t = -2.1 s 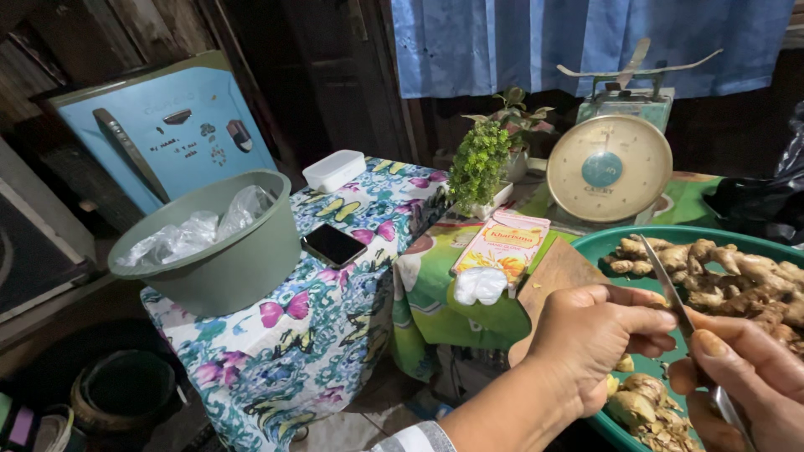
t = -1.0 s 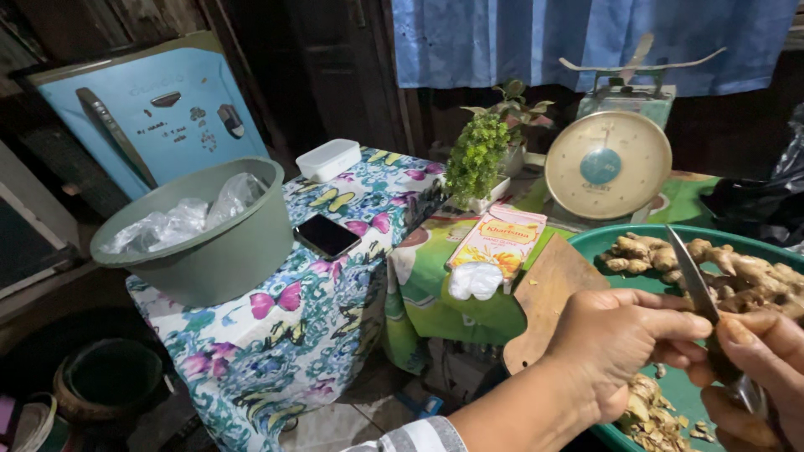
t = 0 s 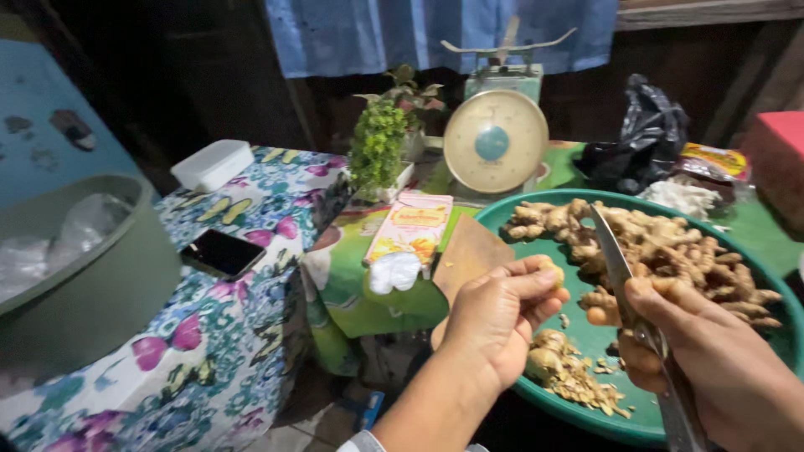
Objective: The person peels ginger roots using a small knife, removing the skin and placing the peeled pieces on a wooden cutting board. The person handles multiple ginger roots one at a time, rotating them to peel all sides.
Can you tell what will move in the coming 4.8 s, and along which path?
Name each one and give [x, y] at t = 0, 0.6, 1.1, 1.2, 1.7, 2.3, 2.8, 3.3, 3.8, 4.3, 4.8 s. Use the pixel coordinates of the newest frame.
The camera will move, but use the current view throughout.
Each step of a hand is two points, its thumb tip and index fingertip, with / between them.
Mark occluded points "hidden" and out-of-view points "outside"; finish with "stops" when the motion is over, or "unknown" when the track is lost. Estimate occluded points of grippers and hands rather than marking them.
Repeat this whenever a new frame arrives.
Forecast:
small steel knife: [637, 320] [593, 315] [600, 312] [601, 316] [599, 308] [598, 310] [600, 309] [612, 313] [607, 313] [631, 321] [625, 329]
small ginger piece: [553, 275] [549, 265] [559, 265] [560, 263] [560, 260] [560, 263] [564, 265] [582, 279] [580, 280] [556, 273] [574, 280]
left hand: [549, 272]/[545, 264] [551, 271]/[547, 261] [566, 275]/[561, 263] [563, 273]/[561, 262] [566, 271]/[561, 259] [570, 270]/[560, 261] [572, 275]/[560, 264] [580, 277]/[571, 267] [574, 278]/[572, 268] [550, 275]/[553, 259] [567, 288]/[567, 269]
right hand: [641, 290]/[620, 304] [591, 315]/[581, 283] [603, 308]/[588, 287] [611, 316]/[596, 289] [610, 306]/[593, 282] [603, 309]/[584, 283] [608, 305]/[591, 285] [618, 303]/[597, 281] [614, 301]/[595, 284] [641, 287]/[611, 300] [625, 306]/[608, 294]

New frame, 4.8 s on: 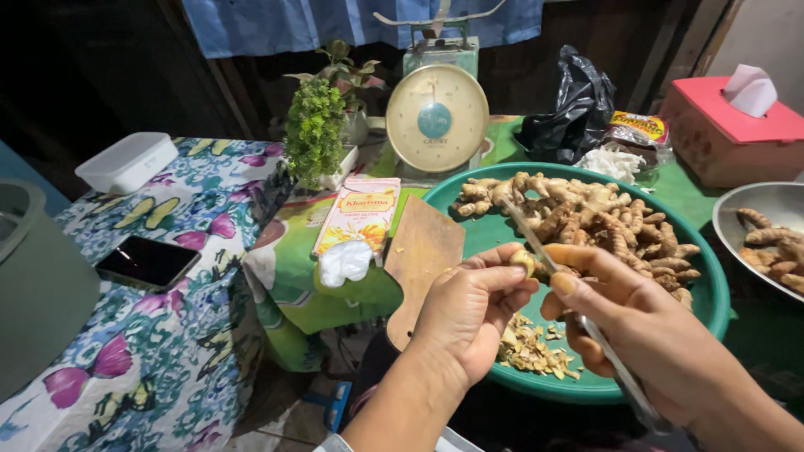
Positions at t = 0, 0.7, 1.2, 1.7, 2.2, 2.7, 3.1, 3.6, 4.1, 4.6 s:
small steel knife: [573, 305] [566, 290] [589, 306] [566, 304] [590, 317] [587, 316] [571, 312] [576, 311] [574, 312] [587, 312]
small ginger piece: [523, 264] [543, 264] [534, 265] [542, 271] [532, 278] [540, 277] [540, 273] [545, 272] [543, 272] [556, 279]
left hand: [516, 273]/[515, 252] [537, 274]/[532, 256] [530, 267]/[531, 258] [533, 272]/[530, 264] [535, 278]/[528, 267] [529, 279]/[530, 272] [530, 281]/[529, 269] [535, 282]/[533, 267] [537, 279]/[534, 265] [550, 280]/[551, 267]
right hand: [571, 284]/[556, 272] [559, 287]/[549, 278] [586, 274]/[563, 293] [559, 285]/[545, 284] [586, 282]/[560, 273] [586, 299]/[572, 287] [572, 317]/[561, 277] [562, 308]/[550, 280] [566, 309]/[555, 282] [577, 294]/[561, 289]

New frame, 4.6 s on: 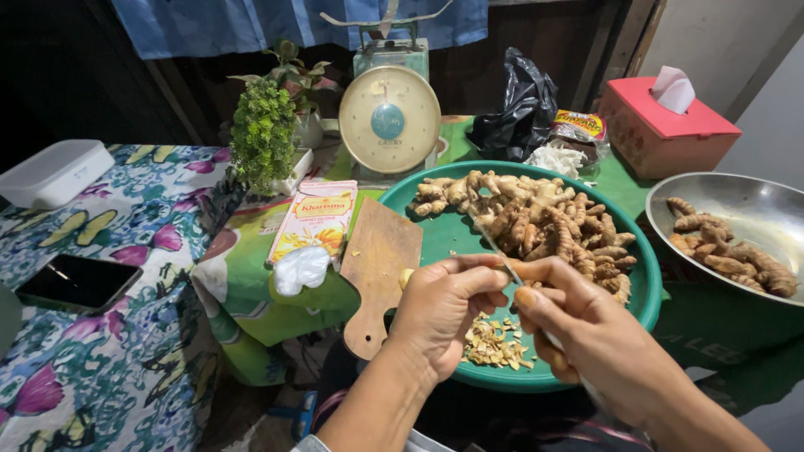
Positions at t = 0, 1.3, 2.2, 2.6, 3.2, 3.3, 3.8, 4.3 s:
small steel knife: [533, 304] [505, 295] [545, 301] [534, 293] [531, 296] [527, 304] [521, 304] [517, 299]
small ginger piece: [504, 274] [467, 268] [458, 267] [469, 272] [485, 267] [486, 267] [487, 268] [492, 274]
left hand: [497, 275]/[499, 263] [464, 267]/[458, 253] [460, 274]/[451, 258] [464, 273]/[459, 260] [472, 266]/[473, 257] [473, 268]/[473, 258] [473, 269]/[469, 261] [478, 272]/[481, 263]
right hand: [523, 287]/[509, 283] [509, 278]/[486, 278] [533, 265]/[515, 268] [538, 258]/[507, 270] [530, 279]/[509, 265] [525, 297]/[508, 272] [516, 301]/[502, 269] [511, 300]/[503, 277]

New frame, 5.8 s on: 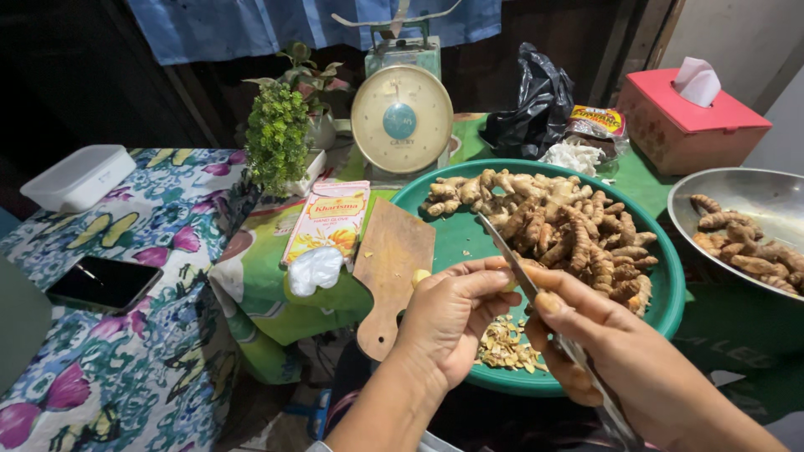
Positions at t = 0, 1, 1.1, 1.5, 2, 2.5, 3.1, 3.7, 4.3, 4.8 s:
small steel knife: [549, 316] [557, 308] [548, 311] [540, 300] [551, 310] [541, 314] [531, 313] [544, 316] [538, 321] [532, 305]
small ginger piece: [510, 281] [512, 270] [508, 269] [512, 272] [515, 286] [501, 277] [503, 281] [513, 283] [502, 281] [522, 293]
left hand: [501, 275]/[503, 266] [508, 271]/[508, 261] [505, 273]/[505, 261] [510, 279]/[508, 267] [508, 280]/[505, 271] [489, 278]/[489, 271] [498, 284]/[489, 272] [503, 284]/[499, 274] [493, 285]/[492, 271] [510, 292]/[510, 280]
right hand: [552, 308]/[530, 281] [557, 290]/[530, 271] [551, 301]/[530, 274] [535, 296]/[519, 278] [556, 288]/[535, 292] [542, 304]/[525, 277] [526, 301]/[512, 286] [539, 295]/[524, 293] [536, 316]/[521, 282] [537, 301]/[522, 291]

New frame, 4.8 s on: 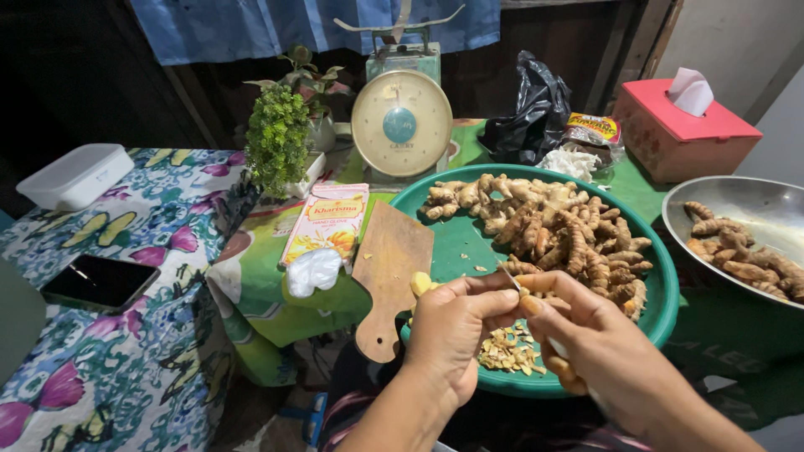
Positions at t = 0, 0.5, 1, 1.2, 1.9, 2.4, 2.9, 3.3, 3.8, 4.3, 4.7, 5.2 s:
small steel knife: [530, 308] [534, 318] [558, 323] [551, 320] [529, 317] [548, 311] [530, 316] [520, 298] [530, 314] [555, 289] [557, 311] [585, 322]
small ginger piece: [520, 296] [506, 289] [505, 292] [500, 288] [510, 297] [519, 302] [508, 294] [508, 287] [488, 289] [488, 295] [510, 308] [547, 301]
left hand: [509, 295]/[509, 283] [503, 292]/[497, 279] [498, 292]/[496, 280] [489, 288]/[485, 282] [499, 299]/[495, 287] [508, 300]/[512, 288] [496, 296]/[494, 285] [499, 295]/[500, 286] [483, 287]/[480, 273] [479, 288]/[474, 281] [496, 298]/[491, 299] [447, 275]/[460, 295]
right hand: [535, 303]/[520, 294] [532, 314]/[516, 294] [548, 277]/[529, 313] [543, 293]/[523, 307] [519, 306]/[513, 292] [540, 289]/[526, 301] [533, 317]/[517, 299] [520, 302]/[512, 294] [533, 293]/[521, 298] [524, 306]/[522, 286] [512, 315]/[512, 306] [549, 312]/[542, 303]

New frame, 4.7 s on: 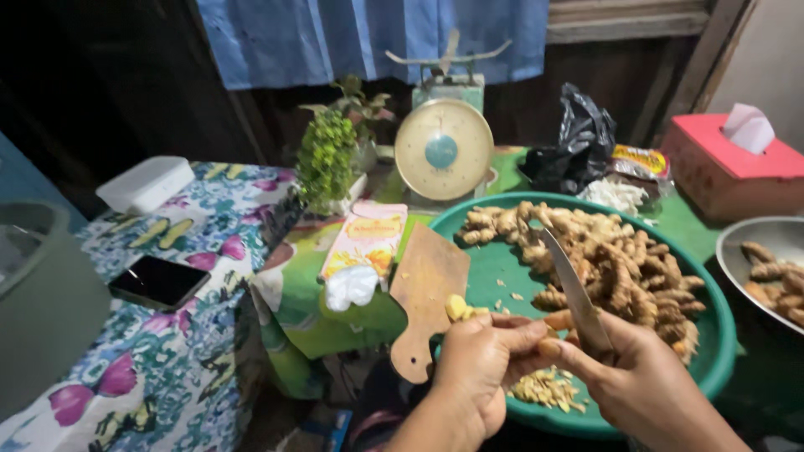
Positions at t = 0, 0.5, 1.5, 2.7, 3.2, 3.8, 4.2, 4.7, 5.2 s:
small steel knife: [598, 344] [628, 357] [518, 348] [626, 329] [597, 349] [583, 349] [570, 331] [584, 260] [580, 298]
small ginger piece: [549, 336] [587, 335] [480, 367] stops
knobby ginger root: hidden [503, 370] [500, 366] [569, 320] [546, 304] [557, 302] [556, 304] [555, 203] [564, 253]
left hand: [536, 324]/[530, 325] [487, 299]/[499, 320] [458, 323]/[448, 314] [557, 319]/[552, 309] [533, 295]/[532, 291] [546, 301]/[538, 294] [550, 302]/[536, 297] [558, 200]/[526, 193] [555, 251]/[530, 249]
right hand: [551, 344]/[551, 335] [589, 344]/[583, 335] [493, 383]/[511, 341] [585, 325]/[581, 309] [595, 324]/[574, 293] [576, 333]/[587, 294] [565, 321]/[563, 303] [583, 216]/[570, 183] [584, 262]/[567, 243]

